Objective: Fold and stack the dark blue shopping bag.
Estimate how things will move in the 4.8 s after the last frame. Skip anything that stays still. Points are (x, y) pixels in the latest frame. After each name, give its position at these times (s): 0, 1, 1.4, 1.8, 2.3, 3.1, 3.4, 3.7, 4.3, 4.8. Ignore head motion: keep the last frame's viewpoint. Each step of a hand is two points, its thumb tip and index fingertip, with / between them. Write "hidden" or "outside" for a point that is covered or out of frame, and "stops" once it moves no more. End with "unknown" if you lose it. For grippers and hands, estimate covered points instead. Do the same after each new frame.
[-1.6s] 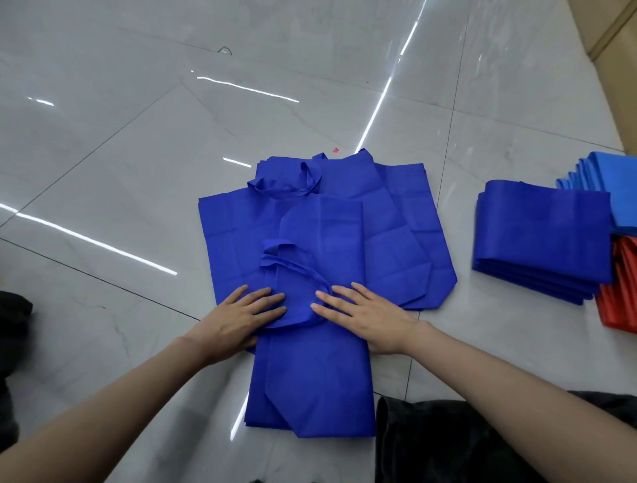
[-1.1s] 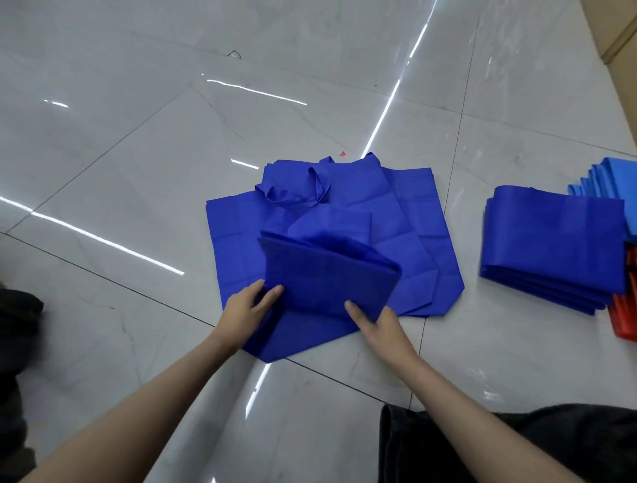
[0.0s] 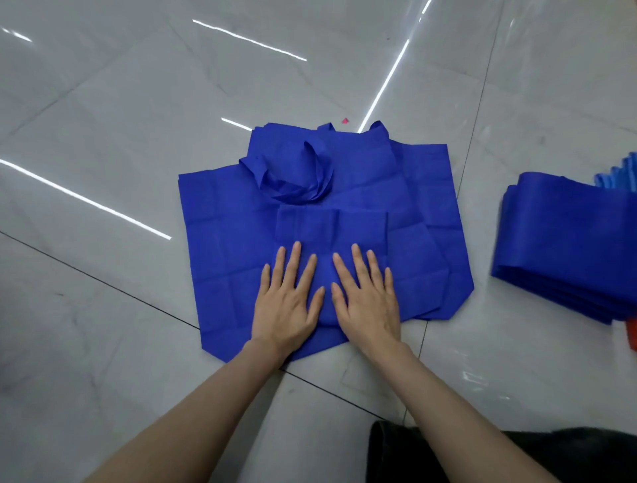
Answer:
dark blue shopping bag: (330, 264) (318, 297) (320, 287) (381, 277) (617, 225) (553, 249) (571, 237) (579, 236) stops
dark blue shopping bag: (254, 239) (254, 239) (254, 239) (254, 239) (254, 239) (254, 239) (254, 239) (254, 239) (328, 273) (330, 287)
left hand: (321, 288)/(310, 259) (307, 298)/(285, 276) (302, 301)/(275, 279) (351, 296)/(340, 269) (584, 224)/(562, 189) (555, 262)/(524, 224) (543, 240)/(539, 208) (457, 256)/(446, 239) (300, 385)/(280, 310) (286, 391)/(290, 321)
right hand: (336, 284)/(340, 256) (348, 278)/(350, 251) (373, 271)/(390, 261) (448, 276)/(444, 292) outside (571, 259)/(575, 241) (591, 242)/(601, 223) (603, 244)/(588, 228) (364, 376)/(355, 348) (346, 280)/(346, 270)

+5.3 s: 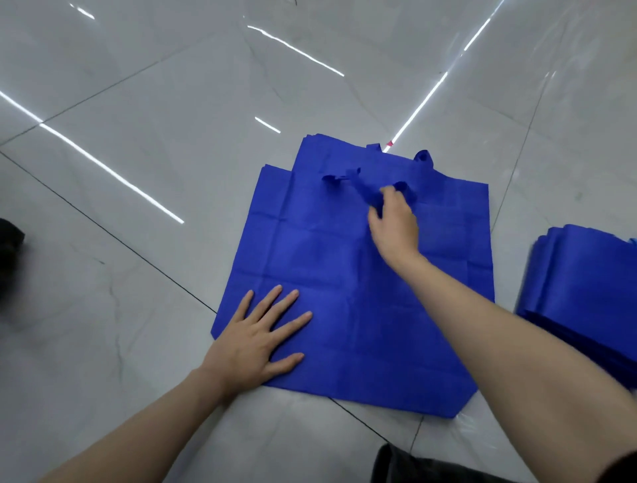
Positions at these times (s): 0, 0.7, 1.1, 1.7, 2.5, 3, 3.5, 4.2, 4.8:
dark blue shopping bag: (358, 289) (355, 283) (360, 286) (370, 267) (349, 257) (350, 265) (349, 267) (355, 273) (343, 274)
left hand: (301, 350)/(308, 310) (301, 351)/(308, 310) (294, 387)/(297, 314) (259, 303)/(267, 301) (254, 254)/(243, 254) (256, 264)/(256, 237) (322, 275)/(310, 245) (367, 285)/(357, 265) (326, 281)/(323, 244)
right hand: (375, 205)/(381, 195) (381, 206)/(384, 171) (326, 395)/(337, 362) (409, 378)/(415, 362) (463, 294)/(466, 309) (462, 308)/(487, 301) (331, 271)/(333, 244) (416, 297)/(418, 266) (412, 297)/(416, 269)

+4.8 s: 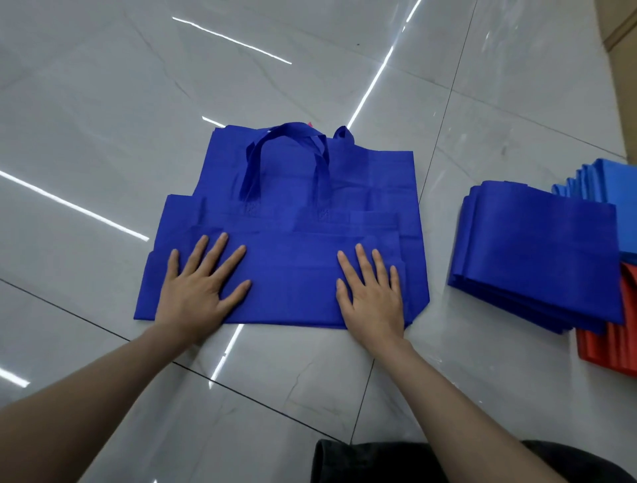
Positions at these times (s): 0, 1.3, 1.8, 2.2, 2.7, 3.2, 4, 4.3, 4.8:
dark blue shopping bag: (284, 269) (286, 301) (291, 299) (275, 301) (305, 287) (301, 298) (310, 279) (317, 210) (300, 220)
left hand: (246, 282)/(240, 243) (238, 300)/(235, 269) (248, 300)/(235, 263) (231, 266)/(233, 251) (279, 309)/(275, 286) (221, 306)/(282, 285) (256, 269)/(275, 274) (248, 219)/(274, 232) (267, 249)/(224, 236)
right hand: (342, 281)/(345, 252) (314, 167)/(329, 141) (313, 313)/(307, 300) (305, 318)/(302, 277) (294, 305)/(285, 279) (343, 308)/(302, 285) (368, 278)/(322, 259) (340, 243)/(345, 245) (352, 234)/(360, 240)

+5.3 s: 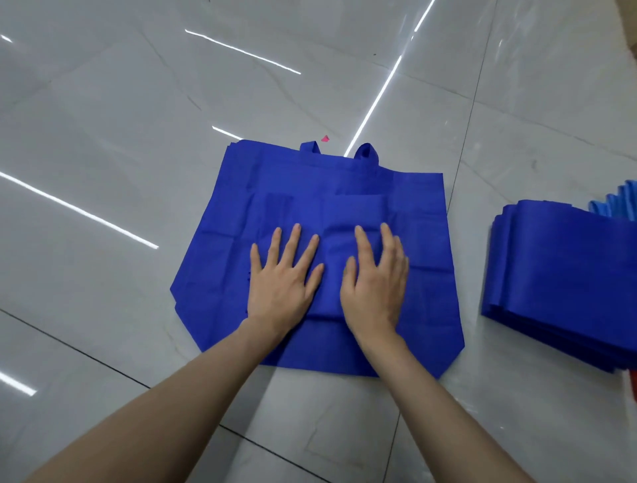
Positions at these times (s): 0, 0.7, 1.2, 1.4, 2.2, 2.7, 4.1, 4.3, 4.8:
dark blue shopping bag: (326, 257) (330, 264) (305, 294) (312, 312) (635, 264) (578, 272) (608, 262) stops
dark blue shopping bag: (318, 344) (318, 344) (318, 344) (318, 344) (318, 344) (318, 344) (318, 344) (322, 289) (318, 341)
left hand: (320, 267)/(312, 238) (319, 272)/(315, 243) (278, 292)/(231, 291) (258, 302)/(252, 332) (587, 272)/(551, 224) (556, 260)/(509, 248) (233, 390)/(227, 341) (208, 401)/(206, 338) (175, 347)/(176, 351)
right hand: (354, 260)/(363, 229) (342, 230)/(354, 215) (363, 271)/(386, 281) (381, 292)/(392, 308) outside (628, 288)/outside (365, 450)/(354, 407) (368, 414)/(357, 396) (397, 468)/(393, 409)

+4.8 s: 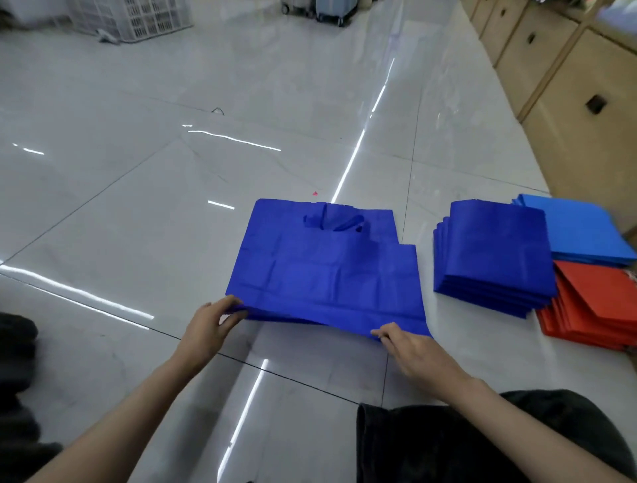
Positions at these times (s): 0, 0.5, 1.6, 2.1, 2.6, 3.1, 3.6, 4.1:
dark blue shopping bag: (328, 279) (321, 293) (317, 287) (314, 295) (316, 295) (315, 298) (317, 331) (313, 330)
left hand: (242, 314)/(244, 314) (225, 296)/(223, 299) (244, 293)/(222, 303) (284, 290)/(282, 270) (278, 287)/(270, 272) (283, 293)/(271, 274) (273, 326)/(270, 309) (275, 323)/(271, 304)
right hand: (378, 343)/(376, 333) (418, 298)/(413, 299) (405, 287)/(410, 303) (406, 290)/(420, 306) (290, 292)/(291, 271) (355, 291)/(357, 273) (353, 298)/(366, 298) (322, 240)/(329, 221)

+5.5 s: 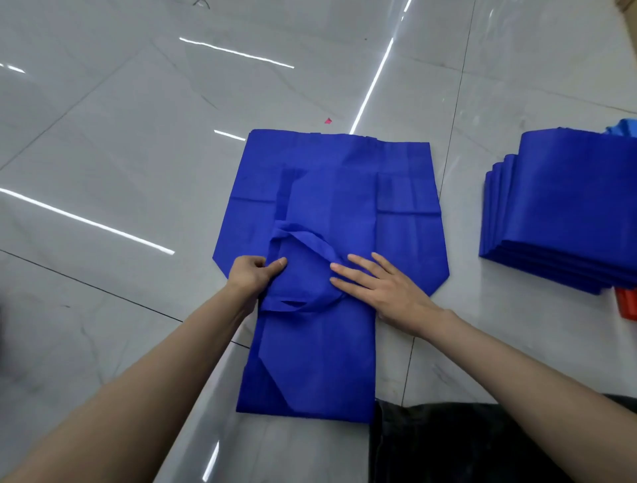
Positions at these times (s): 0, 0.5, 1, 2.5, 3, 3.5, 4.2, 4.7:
dark blue shopping bag: (320, 294) (318, 294) (326, 256) (315, 302) (310, 304) (346, 309) (343, 299) (334, 288)
left hand: (288, 257)/(263, 269) (258, 309)/(290, 276) (296, 261)/(272, 272) (218, 300)/(216, 276) (213, 292)/(218, 282) (298, 311)/(303, 278) (280, 322)/(298, 291) (289, 306)/(302, 286)
right hand: (383, 292)/(339, 278) (376, 300)/(338, 271) (352, 306)/(350, 273) (289, 276)/(298, 250) (194, 250)/(220, 233) (347, 269)/(352, 256) (372, 281)/(362, 248) (397, 309)/(359, 286)

